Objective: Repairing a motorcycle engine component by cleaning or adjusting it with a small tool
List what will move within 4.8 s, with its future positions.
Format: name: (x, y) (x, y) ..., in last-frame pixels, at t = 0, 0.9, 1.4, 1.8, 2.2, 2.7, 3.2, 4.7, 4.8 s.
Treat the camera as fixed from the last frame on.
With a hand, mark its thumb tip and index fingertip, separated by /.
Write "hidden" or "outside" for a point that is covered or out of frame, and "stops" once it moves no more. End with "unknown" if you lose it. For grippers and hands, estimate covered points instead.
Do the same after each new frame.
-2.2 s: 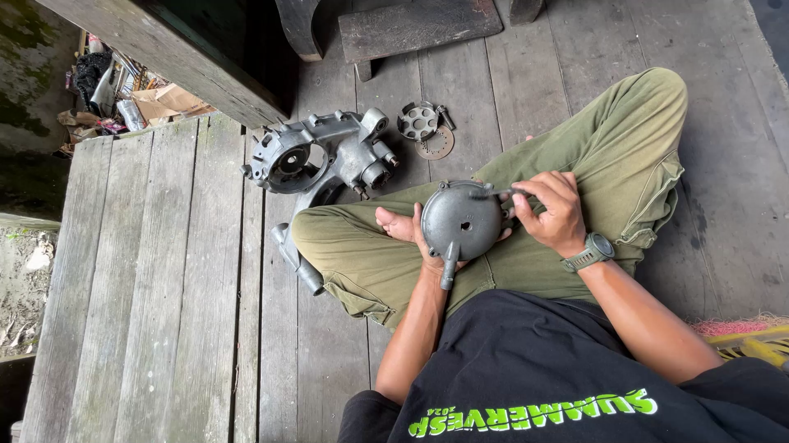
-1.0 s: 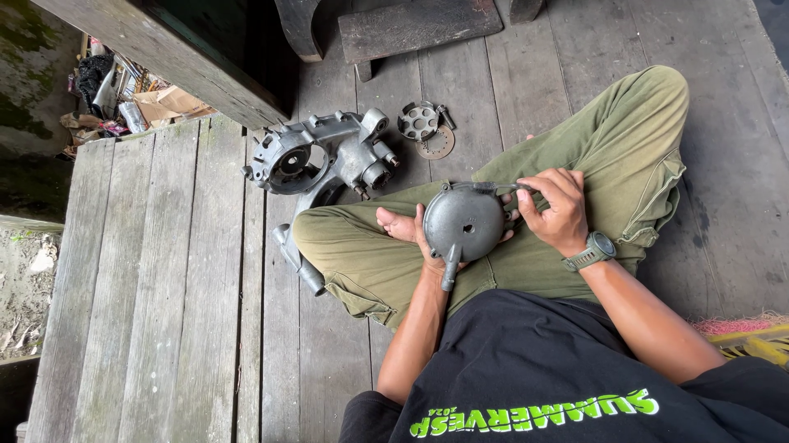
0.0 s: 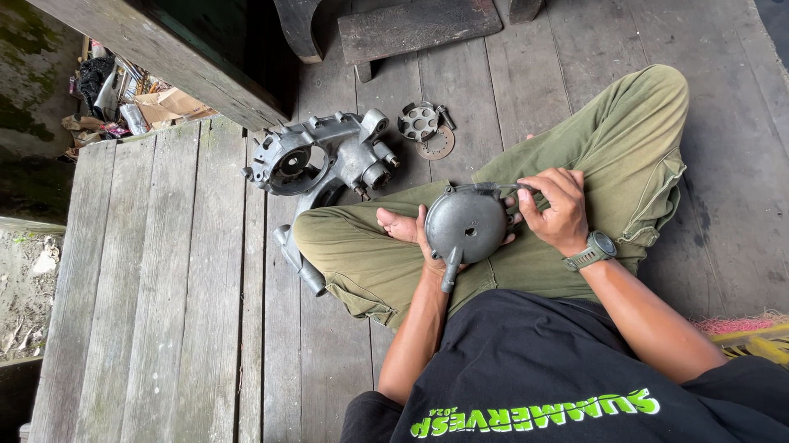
round gray metal engine cover: (466, 225) (467, 228) (464, 211) (458, 201) (457, 203) (455, 202) (456, 205) (494, 210) (494, 211)
small dark wire brush: (512, 187) (510, 190) (500, 173) (489, 158) (483, 173) (485, 168) (485, 177) (531, 195) (539, 186)
left hand: (418, 209)/(461, 197) (418, 211)/(459, 199) (420, 190)/(466, 180) (416, 181)/(459, 171) (415, 182)/(462, 170) (416, 182)/(460, 170) (416, 184)/(459, 174) (463, 178)/(515, 184) (463, 177)/(517, 185)
right hand: (520, 190)/(519, 184) (520, 193)/(518, 186) (509, 176)/(507, 171) (494, 162)/(493, 158) (487, 176)/(487, 170) (490, 166)/(490, 168) (489, 172)/(492, 174) (538, 191)/(535, 195) (549, 187)/(544, 189)

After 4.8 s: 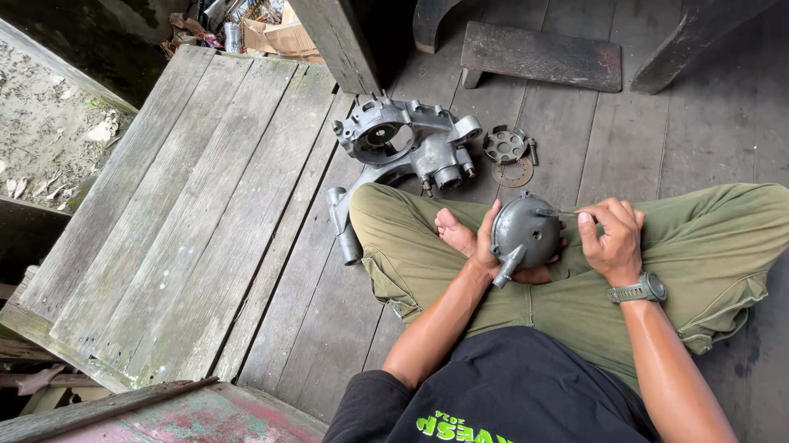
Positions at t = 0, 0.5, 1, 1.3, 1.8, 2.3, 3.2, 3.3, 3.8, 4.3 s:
round gray metal engine cover: (525, 233) (526, 233) (524, 231) (522, 232) (512, 230) (497, 224) (476, 216) stops
small dark wire brush: (573, 213) (564, 223) (570, 211) (559, 219) (552, 206) (524, 214) (506, 203) (510, 192) stops
left hand: (498, 196)/(551, 210) (501, 198)/(548, 209) (499, 194)/(548, 208) (496, 197)/(542, 209) (482, 197)/(533, 207) (462, 195)/(505, 196) (441, 196)/(482, 186) stops
right hand: (584, 214)/(578, 216) (572, 222)/(568, 224) (580, 213)/(574, 215) (567, 217)/(561, 220) (560, 208)/(556, 206) (530, 212)/(532, 207) (510, 200)/(511, 198) (516, 193)/(517, 190) stops

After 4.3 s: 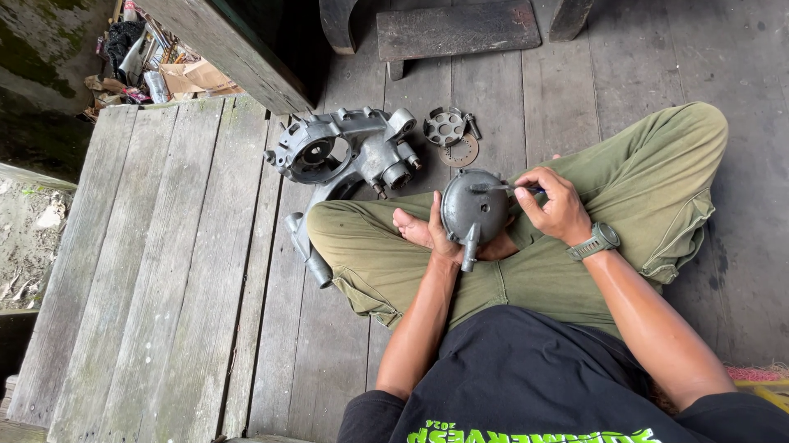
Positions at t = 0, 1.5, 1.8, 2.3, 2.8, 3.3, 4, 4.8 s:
small dark wire brush: (508, 187) (512, 169) (510, 174) (507, 170) (502, 178) (507, 177) (512, 178) (517, 173)

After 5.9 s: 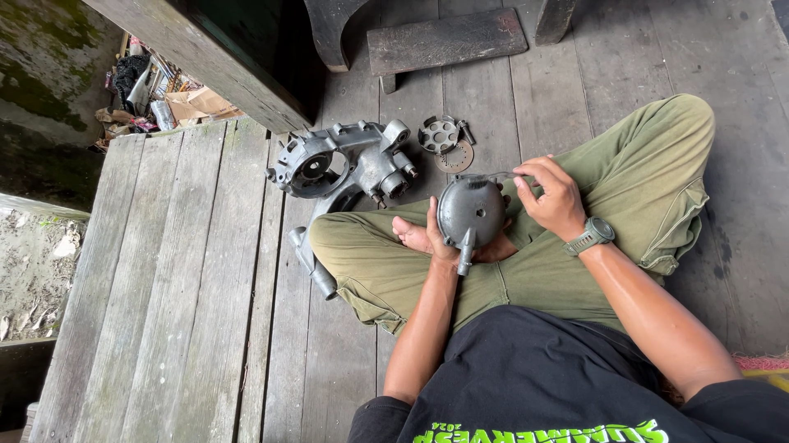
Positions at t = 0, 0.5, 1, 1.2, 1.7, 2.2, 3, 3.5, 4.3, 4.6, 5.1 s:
small dark wire brush: (508, 174) (506, 173) (499, 185) (510, 171) (505, 178) (497, 188) (497, 187) (505, 178) stops

